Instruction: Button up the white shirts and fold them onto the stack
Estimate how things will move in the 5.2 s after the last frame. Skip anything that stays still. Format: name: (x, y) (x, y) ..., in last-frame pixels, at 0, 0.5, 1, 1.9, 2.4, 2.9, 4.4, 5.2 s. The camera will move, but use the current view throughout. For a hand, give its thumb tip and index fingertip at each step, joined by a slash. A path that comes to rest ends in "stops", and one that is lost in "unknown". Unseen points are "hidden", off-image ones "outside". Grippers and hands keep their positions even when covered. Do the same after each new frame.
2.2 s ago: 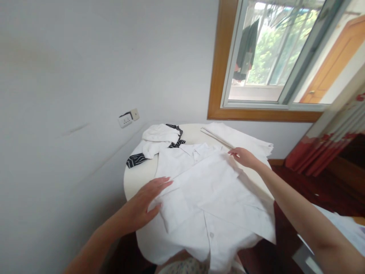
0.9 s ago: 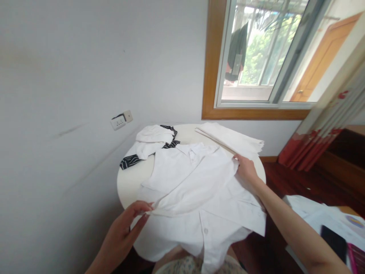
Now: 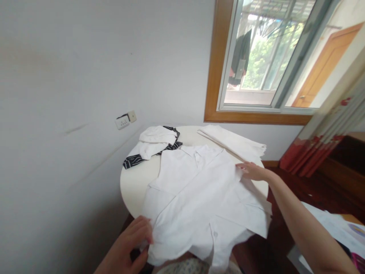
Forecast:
white button-up shirt: (203, 200) (202, 199) (200, 197) (200, 195) (199, 194) (199, 194) (199, 194) (196, 197)
left hand: (150, 245)/(150, 249) (141, 262)/(149, 266) (146, 258)/(151, 262) (163, 205)/(167, 190) (159, 204)/(167, 191) (160, 204)/(167, 191) (145, 214)/(155, 212) (171, 150)/(168, 147)
right hand: (244, 172)/(236, 166) (224, 150)/(226, 151) (217, 146)/(219, 146) (220, 147)/(220, 146) (219, 167)/(220, 158) (232, 169)/(229, 165) (209, 152)/(208, 149) (208, 148)/(210, 146)

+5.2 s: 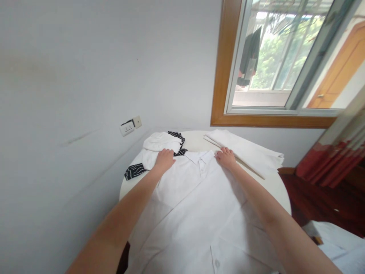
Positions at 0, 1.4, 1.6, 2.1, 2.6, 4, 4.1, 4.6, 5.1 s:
left hand: (175, 160)/(173, 155) (166, 189)/(170, 185) (164, 182)/(167, 180) (180, 193)/(188, 188) (172, 180)/(179, 175) (167, 163)/(167, 162) (167, 163)/(168, 162) (196, 171)/(194, 164) (176, 172)/(174, 163)
right hand: (216, 157)/(218, 155) (241, 188)/(236, 187) (241, 180)/(234, 180) (229, 191)/(215, 185) (235, 189)/(222, 182) (233, 159)/(235, 159) (233, 159)/(235, 159) (198, 172)/(198, 165) (222, 169)/(225, 162)

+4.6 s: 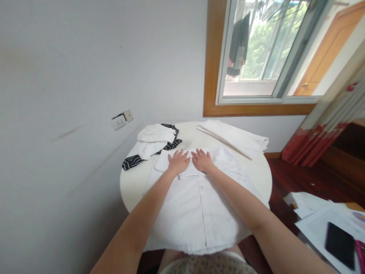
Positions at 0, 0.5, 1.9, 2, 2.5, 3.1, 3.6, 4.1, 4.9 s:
white button-up shirt: (200, 191) (200, 190) (197, 177) (197, 178) (197, 179) (200, 187) (202, 187) (197, 162) (198, 165)
left hand: (190, 157)/(189, 152) (171, 160)/(169, 153) (162, 144)/(157, 138) (168, 147)/(165, 138) (178, 160)/(178, 151) (148, 241)/(160, 214) (138, 208)/(146, 199) (167, 148)/(165, 148) (157, 151)/(157, 152)
right hand: (192, 158)/(191, 152) (214, 154)/(217, 148) (222, 138)/(224, 133) (214, 143)/(215, 135) (206, 161)/(205, 152) (261, 227)/(247, 199) (273, 192)/(264, 186) (226, 149)/(225, 150) (234, 158)/(236, 160)

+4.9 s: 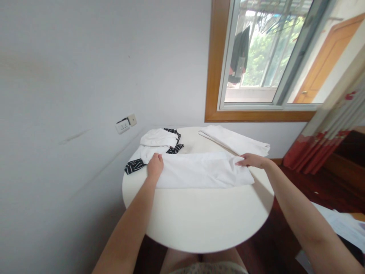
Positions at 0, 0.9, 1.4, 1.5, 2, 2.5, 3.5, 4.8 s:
left hand: (160, 156)/(160, 157) (165, 157)/(158, 158) (166, 158)/(159, 159) (166, 158)/(159, 159) (166, 158)/(160, 159) (165, 158)/(160, 158) (202, 168)/(206, 164) (197, 169)/(198, 167)
right hand: (237, 165)/(239, 166) (220, 159)/(224, 158) (218, 153)/(219, 153) (219, 156)/(221, 155) (218, 153)/(216, 152) (213, 161)/(211, 157) (224, 160)/(225, 155) (223, 167)/(219, 167)

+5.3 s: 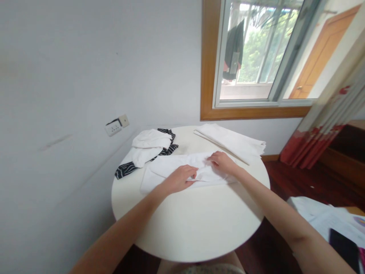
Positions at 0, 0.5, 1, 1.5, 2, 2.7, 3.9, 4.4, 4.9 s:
left hand: (193, 181)/(198, 177) (197, 186)/(206, 181) (196, 187)/(205, 182) (196, 187)/(205, 181) (196, 183)/(201, 179) (191, 182)/(193, 175) (164, 156)/(159, 157) (185, 161)/(186, 156) (185, 167)/(184, 160)
right hand: (214, 163)/(208, 162) (211, 163)/(212, 162) (208, 163)/(208, 162) (193, 155)/(194, 155) (194, 166)/(194, 159) (218, 161)/(214, 163) (229, 150)/(231, 150) (200, 161)/(200, 155) (203, 163)/(205, 157)

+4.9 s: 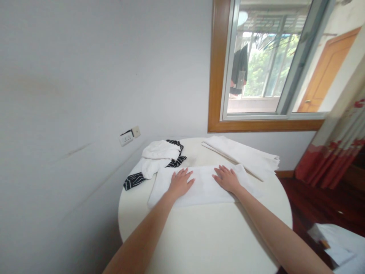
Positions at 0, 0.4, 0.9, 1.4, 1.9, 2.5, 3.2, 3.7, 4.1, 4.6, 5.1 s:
white button-up shirt: (202, 186) (202, 186) (202, 186) (202, 186) (203, 186) (205, 187) (250, 133) (242, 149) (241, 150) (243, 152) (245, 152)
left hand: (194, 180)/(193, 172) (192, 180)/(192, 173) (192, 181)/(192, 173) (190, 180)/(190, 171) (165, 181)/(156, 186) (171, 183)/(170, 176) (210, 120)/(210, 114) (216, 154)/(216, 147) (213, 171)/(216, 163) (186, 169)/(189, 161) (165, 158)/(164, 150)

